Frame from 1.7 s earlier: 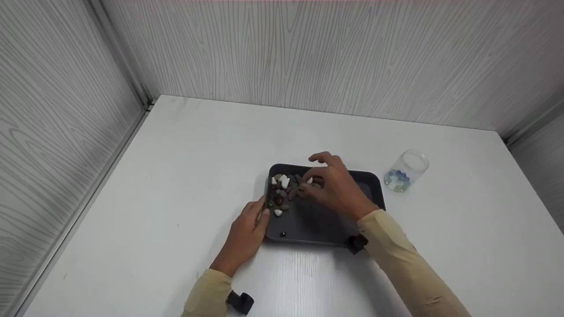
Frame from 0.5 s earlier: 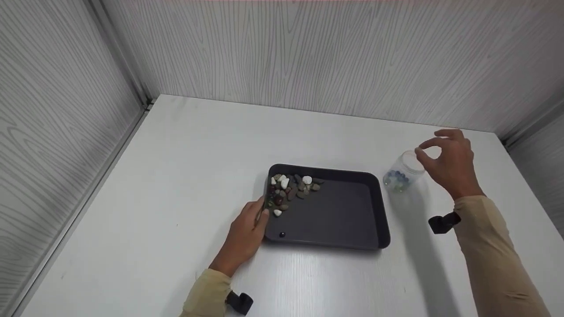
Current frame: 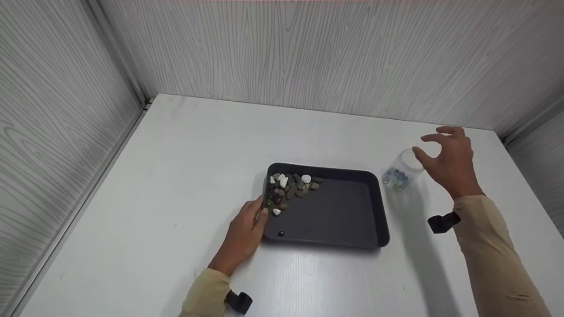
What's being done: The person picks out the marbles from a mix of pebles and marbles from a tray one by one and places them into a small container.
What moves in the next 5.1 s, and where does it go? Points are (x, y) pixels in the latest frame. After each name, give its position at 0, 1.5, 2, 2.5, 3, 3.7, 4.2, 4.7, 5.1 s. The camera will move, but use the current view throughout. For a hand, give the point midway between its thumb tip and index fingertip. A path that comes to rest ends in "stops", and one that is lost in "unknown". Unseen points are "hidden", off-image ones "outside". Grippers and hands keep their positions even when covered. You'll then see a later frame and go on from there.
small glass marble: hidden hidden hidden hidden (273, 196) (346, 158) (409, 149) (424, 149) hidden
right hand: (414, 142) (271, 195) (267, 197) (266, 198) (272, 192) (344, 157) (406, 147) (425, 144) (417, 142)

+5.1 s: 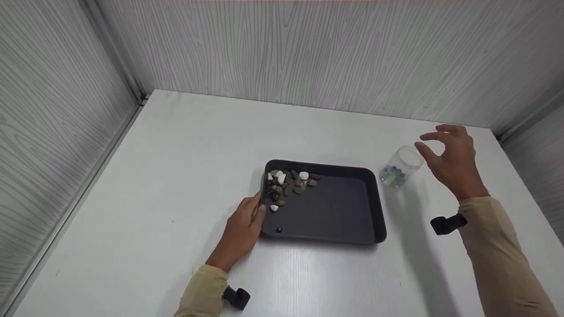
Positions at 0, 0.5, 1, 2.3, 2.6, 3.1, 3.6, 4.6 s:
small glass marble: hidden hidden hidden hidden hidden (279, 188) (334, 161) (413, 147)
right hand: (414, 139) (358, 142) (300, 160) (266, 190) (265, 190) (280, 182) (331, 158) (411, 143)

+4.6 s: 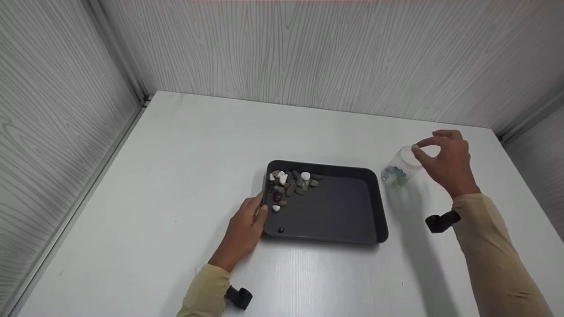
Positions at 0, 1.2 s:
right hand: (412, 144) (356, 144)

